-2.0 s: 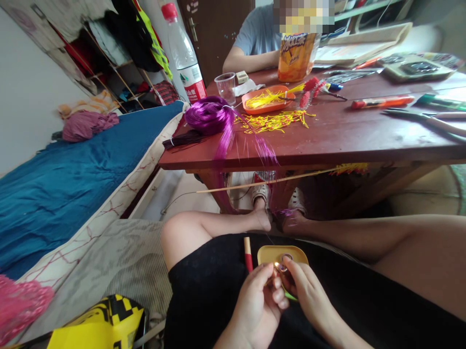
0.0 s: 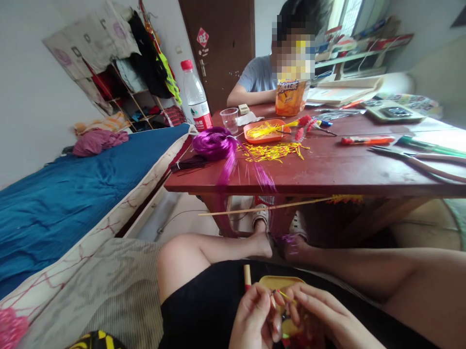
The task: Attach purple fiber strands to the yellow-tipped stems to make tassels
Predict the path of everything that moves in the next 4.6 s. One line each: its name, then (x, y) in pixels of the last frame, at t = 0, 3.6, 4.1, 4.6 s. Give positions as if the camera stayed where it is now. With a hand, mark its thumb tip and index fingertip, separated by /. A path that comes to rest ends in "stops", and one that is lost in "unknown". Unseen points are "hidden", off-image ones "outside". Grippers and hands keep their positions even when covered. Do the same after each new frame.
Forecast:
right hand: (295, 292)/(291, 308) (333, 218)/(322, 207) (268, 224)/(251, 203) (238, 219)/(233, 197)

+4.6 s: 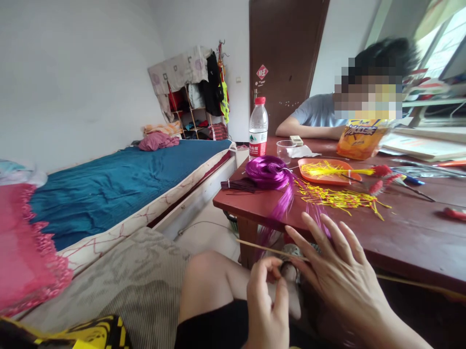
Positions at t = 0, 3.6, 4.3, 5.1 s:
left hand: (284, 277)/(283, 263) (248, 190)/(252, 192) (248, 195)/(250, 196) outside

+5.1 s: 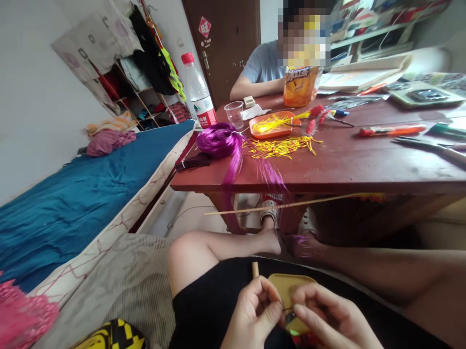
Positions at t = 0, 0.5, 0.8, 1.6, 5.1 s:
left hand: (283, 301)/(276, 303) (278, 300)/(278, 312) (274, 300)/(277, 312) (280, 299)/(278, 319) (275, 306)/(278, 319)

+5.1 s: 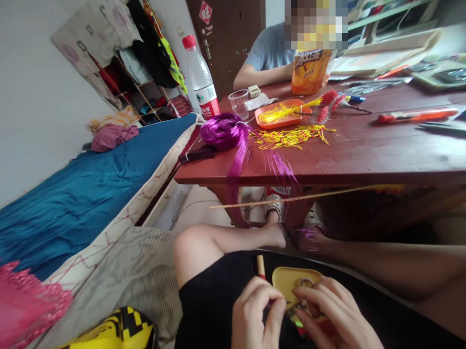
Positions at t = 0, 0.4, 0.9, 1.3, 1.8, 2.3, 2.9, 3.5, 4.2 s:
red lighter: hidden (304, 336) (304, 336) (304, 336) (304, 336) (304, 336) (304, 336) (310, 324) (312, 298)
thin dark wire: (291, 304) (296, 310) (294, 312) (294, 311) (293, 311) (294, 311) (282, 302) (279, 299) (278, 319)
left hand: (283, 299)/(286, 311) (286, 305)/(289, 313) (283, 304)/(285, 312) (282, 302)/(285, 311) (285, 305)/(290, 313) (287, 304)/(290, 313) (276, 295)/(281, 299) (273, 285)/(279, 304) (270, 281)/(284, 325)

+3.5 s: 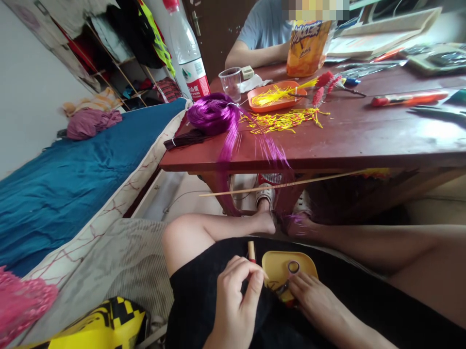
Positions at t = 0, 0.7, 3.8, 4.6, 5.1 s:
red lighter: (294, 302) (296, 280) hidden hidden hidden
thin dark wire: (267, 283) (265, 302) hidden hidden hidden
yellow stem with red tip: hidden hidden (300, 187) (300, 124) (302, 127)
left hand: (260, 270)/(266, 287) (257, 266)/(270, 306) (296, 206)/(302, 209) (303, 185)/(310, 193) (317, 151)/(326, 155)
right hand: (301, 296)/(286, 289) (292, 257)/(291, 284) (309, 195)/(310, 201) (315, 130)/(318, 140) (315, 127)/(324, 134)

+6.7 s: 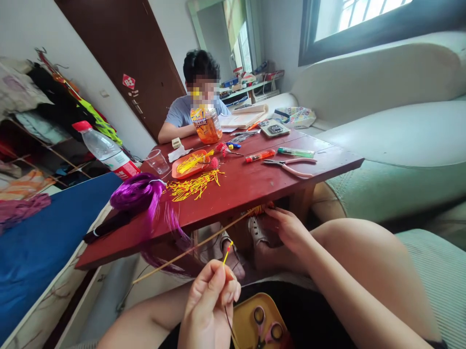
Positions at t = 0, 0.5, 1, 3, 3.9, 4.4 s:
thin dark wire: (228, 318) (230, 326) (227, 331) outside (239, 344) (236, 334)
yellow stem with red tip: (227, 252) (229, 259) (227, 264) (247, 344) outside (243, 344)
left hand: (228, 268)/(229, 281) (225, 274)/(226, 288) (224, 279)/(225, 293) (212, 326)/outside outside outside

